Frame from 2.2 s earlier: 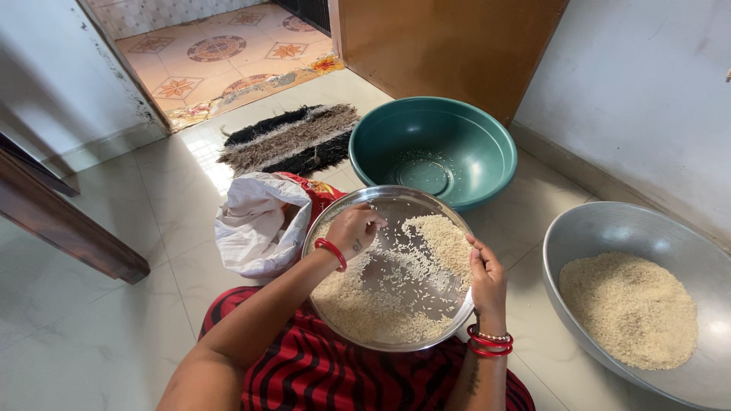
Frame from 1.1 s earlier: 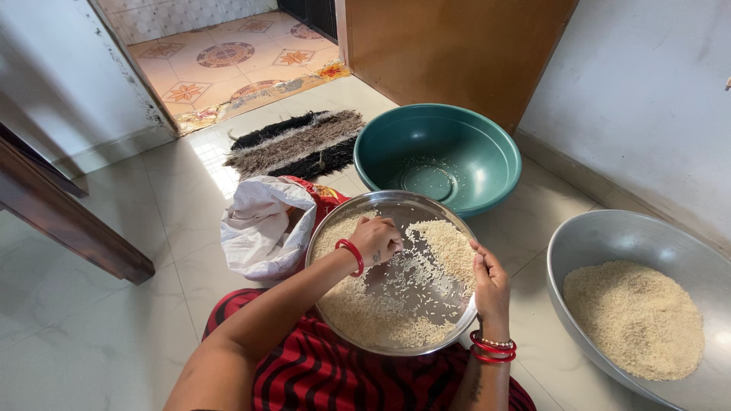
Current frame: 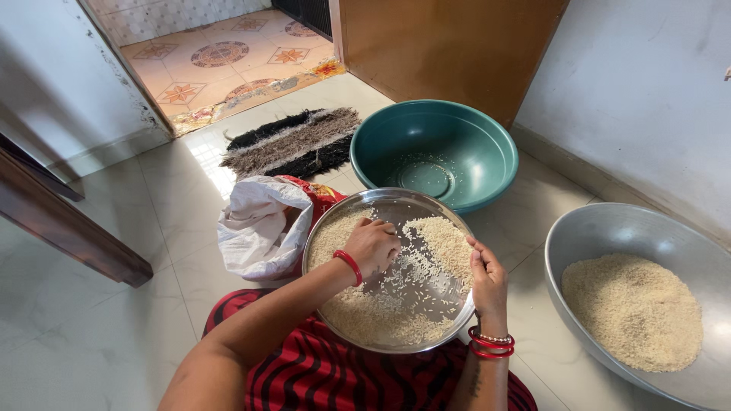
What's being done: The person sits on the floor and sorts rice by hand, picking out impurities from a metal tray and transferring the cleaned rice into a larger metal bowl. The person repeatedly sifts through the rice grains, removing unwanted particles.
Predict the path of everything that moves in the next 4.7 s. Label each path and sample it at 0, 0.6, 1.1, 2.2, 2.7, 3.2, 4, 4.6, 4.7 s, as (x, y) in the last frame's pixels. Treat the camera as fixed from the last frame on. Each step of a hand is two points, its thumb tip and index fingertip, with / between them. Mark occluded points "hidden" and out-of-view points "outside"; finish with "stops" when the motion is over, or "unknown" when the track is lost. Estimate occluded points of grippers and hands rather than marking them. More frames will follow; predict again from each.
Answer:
left hand: (394, 250)/(392, 258) (392, 260)/(389, 254) (408, 179)/(408, 178) (397, 239)/(392, 236) (417, 204)/(421, 202) (388, 241)/(382, 240) (403, 256)/(397, 254) (423, 275)/(425, 260) (423, 294)/(427, 280)

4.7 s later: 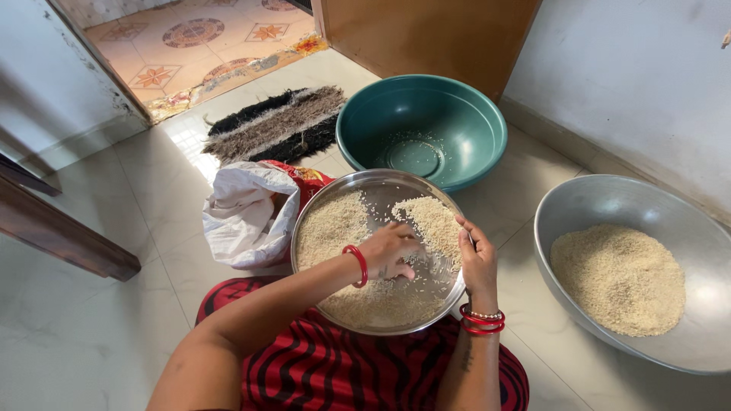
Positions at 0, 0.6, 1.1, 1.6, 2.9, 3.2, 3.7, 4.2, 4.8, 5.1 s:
left hand: (414, 276)/(417, 262) (412, 243)/(418, 240) (405, 264)/(415, 265) (412, 271)/(410, 276) (408, 305)/(420, 303) (399, 250)/(401, 255) (401, 248)/(398, 249) (407, 301)/(406, 303) (403, 287)/(398, 292) (427, 223)/(430, 217)

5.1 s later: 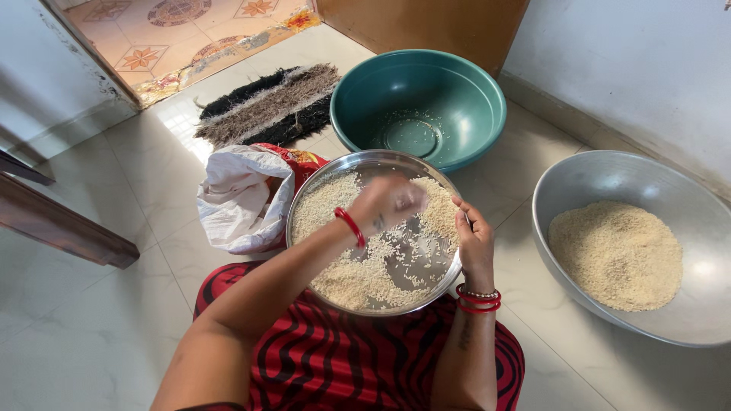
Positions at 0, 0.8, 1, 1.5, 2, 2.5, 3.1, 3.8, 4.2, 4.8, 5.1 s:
left hand: (423, 205)/(427, 198) (378, 234)/(383, 232) (371, 220)/(388, 220) (389, 285)/(394, 263) (372, 223)/(382, 225) (367, 227)/(376, 227) (367, 231)/(377, 224) (390, 252)/(399, 218) (363, 247)/(390, 239) (413, 259)/(412, 216) (424, 287)/(440, 250)

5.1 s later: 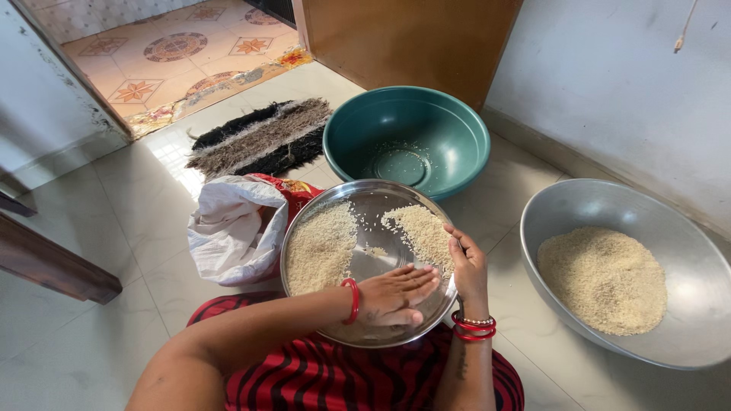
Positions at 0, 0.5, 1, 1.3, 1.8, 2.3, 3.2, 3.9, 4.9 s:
left hand: (421, 315)/(435, 277) (414, 328)/(435, 321) (384, 271)/(383, 271) (410, 257)/(417, 257) (412, 260)/(416, 263) (410, 277)/(408, 274) (423, 262)/(431, 256) (404, 247)/(412, 249) (399, 262)/(409, 270)

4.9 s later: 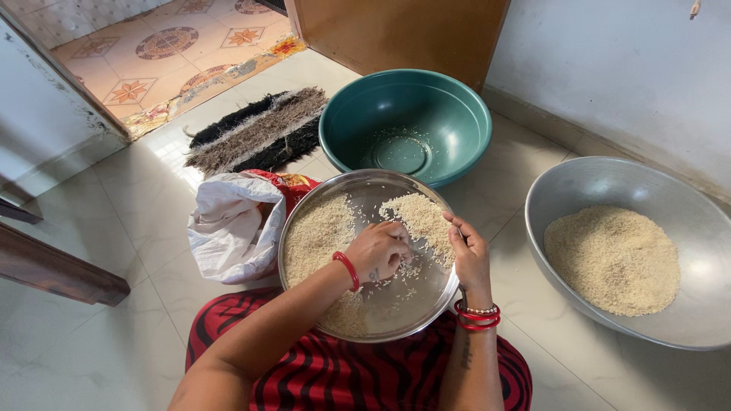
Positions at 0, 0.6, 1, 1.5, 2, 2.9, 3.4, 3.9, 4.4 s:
left hand: (397, 255)/(408, 263) (402, 257)/(406, 258) (399, 255)/(403, 254) (406, 258)/(407, 256) (418, 199)/(417, 207) (426, 208)/(424, 223) (404, 265)/(404, 272) (402, 267)/(402, 271) (399, 255)/(397, 258)

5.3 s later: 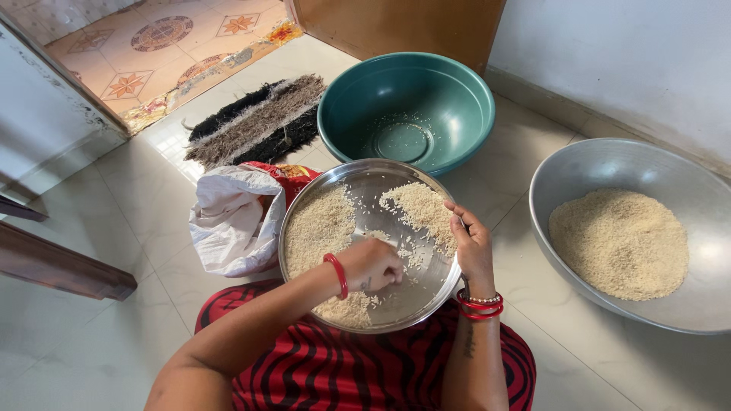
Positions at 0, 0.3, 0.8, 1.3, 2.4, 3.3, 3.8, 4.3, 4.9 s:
left hand: (393, 280)/(394, 283) (393, 177)/(396, 160) (429, 261)/(438, 258) (422, 229)/(434, 230) (404, 272)/(402, 275) (399, 182)/(402, 173) (415, 278)/(415, 277) (422, 285)/(422, 279) (439, 248)/(440, 253)

